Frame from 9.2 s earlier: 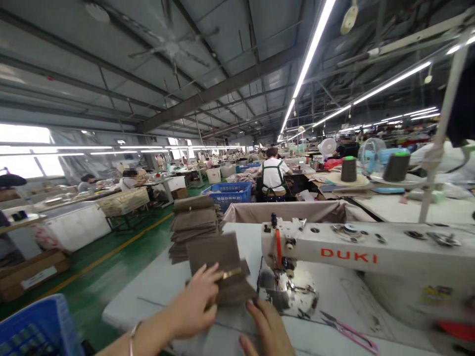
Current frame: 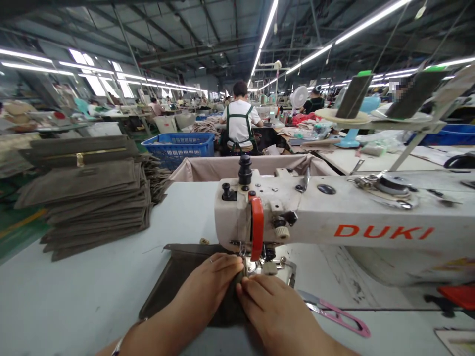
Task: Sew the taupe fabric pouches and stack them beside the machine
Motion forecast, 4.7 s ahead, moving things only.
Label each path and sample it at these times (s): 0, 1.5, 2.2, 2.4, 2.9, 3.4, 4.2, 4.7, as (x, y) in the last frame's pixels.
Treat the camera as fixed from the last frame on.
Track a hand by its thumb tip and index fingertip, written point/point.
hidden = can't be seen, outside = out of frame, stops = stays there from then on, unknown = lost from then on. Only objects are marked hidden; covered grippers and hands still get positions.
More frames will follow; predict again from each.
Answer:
taupe fabric pouch with gold zipper: (191, 282) (196, 276) (201, 263) (199, 261) (200, 265) (201, 263) (200, 263) (202, 255)
left hand: (231, 276)/(247, 268) (226, 291)/(242, 284) (237, 290)/(253, 278) (234, 297)/(249, 290) (237, 291)/(247, 292) (233, 289)/(246, 290) (243, 297)/(249, 299) (241, 284)/(249, 285)
right hand: (245, 304)/(237, 289) (258, 321)/(246, 314) (253, 318)/(240, 314) (256, 313)/(242, 314) (263, 307)/(245, 302) (263, 303)/(247, 299) (267, 312)/(247, 307) (263, 304)/(248, 298)

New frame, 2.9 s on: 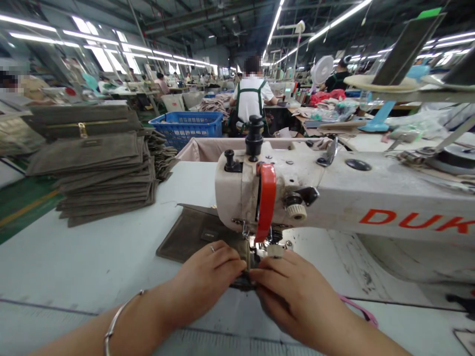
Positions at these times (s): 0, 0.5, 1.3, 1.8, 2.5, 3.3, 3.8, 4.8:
taupe fabric pouch with gold zipper: (202, 242) (203, 240) (202, 241) (204, 233) (204, 231) (204, 214) (193, 223) (220, 303)
left hand: (238, 270)/(248, 271) (234, 268)/(247, 270) (244, 276)/(249, 278) (242, 264)/(250, 265) (242, 260)/(248, 267) (237, 238)/(248, 242) (224, 238)/(236, 241) (225, 264)/(238, 267)
right hand: (263, 288)/(246, 281) (264, 283)/(247, 278) (267, 292)/(247, 285) (263, 284)/(248, 277) (266, 285)/(246, 275) (261, 279)/(246, 256) (260, 275)/(247, 266) (258, 293)/(241, 273)

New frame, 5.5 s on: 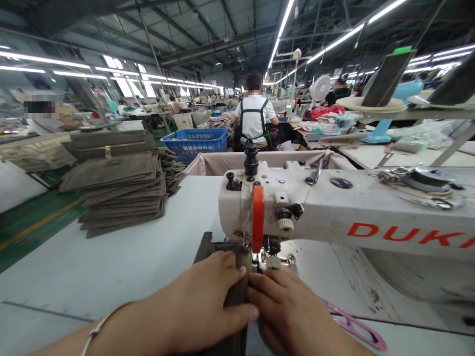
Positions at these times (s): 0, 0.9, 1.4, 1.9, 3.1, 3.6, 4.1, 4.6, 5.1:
taupe fabric pouch with gold zipper: (224, 292) (217, 298) (219, 291) (221, 285) (224, 265) (228, 246) (224, 226) (222, 220) (205, 291)
left hand: (243, 306)/(246, 286) outside outside/(242, 349) (227, 354)/(241, 352) (235, 321)/(248, 327) (237, 289)/(251, 292) (244, 259)/(251, 263) (242, 248)/(247, 256) (235, 349)/(246, 305)

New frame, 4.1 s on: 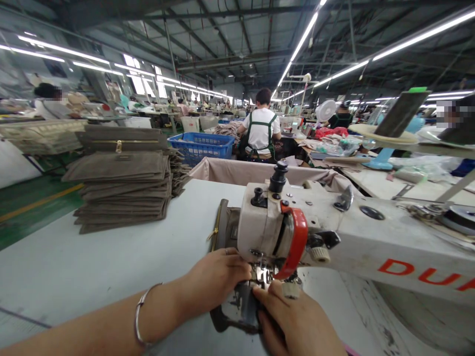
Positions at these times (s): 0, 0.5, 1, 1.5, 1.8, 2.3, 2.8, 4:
taupe fabric pouch with gold zipper: (229, 237) (227, 230) (204, 310) (207, 314) (206, 288) (211, 265) (210, 259) (209, 252)
left hand: (247, 277)/(254, 282) (245, 264)/(250, 273) outside/(248, 332) outside/(259, 347) (241, 345)/(259, 321) (241, 302)/(254, 292) (250, 302)/(256, 305) (247, 275)/(252, 283)
right hand: (269, 313)/(252, 294) (266, 311)/(251, 296) (278, 329)/(257, 324) (279, 343)/(252, 334) (278, 335)/(250, 312) (278, 313)/(262, 300) (268, 310)/(262, 306) (270, 288)/(259, 289)

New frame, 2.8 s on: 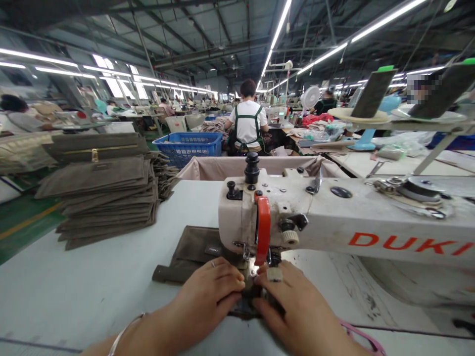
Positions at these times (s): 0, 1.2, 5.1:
left hand: (244, 292)/(249, 293) (241, 267)/(246, 274) (110, 184)/(113, 170)
right hand: (263, 296)/(257, 293) (263, 276)/(253, 278) unknown

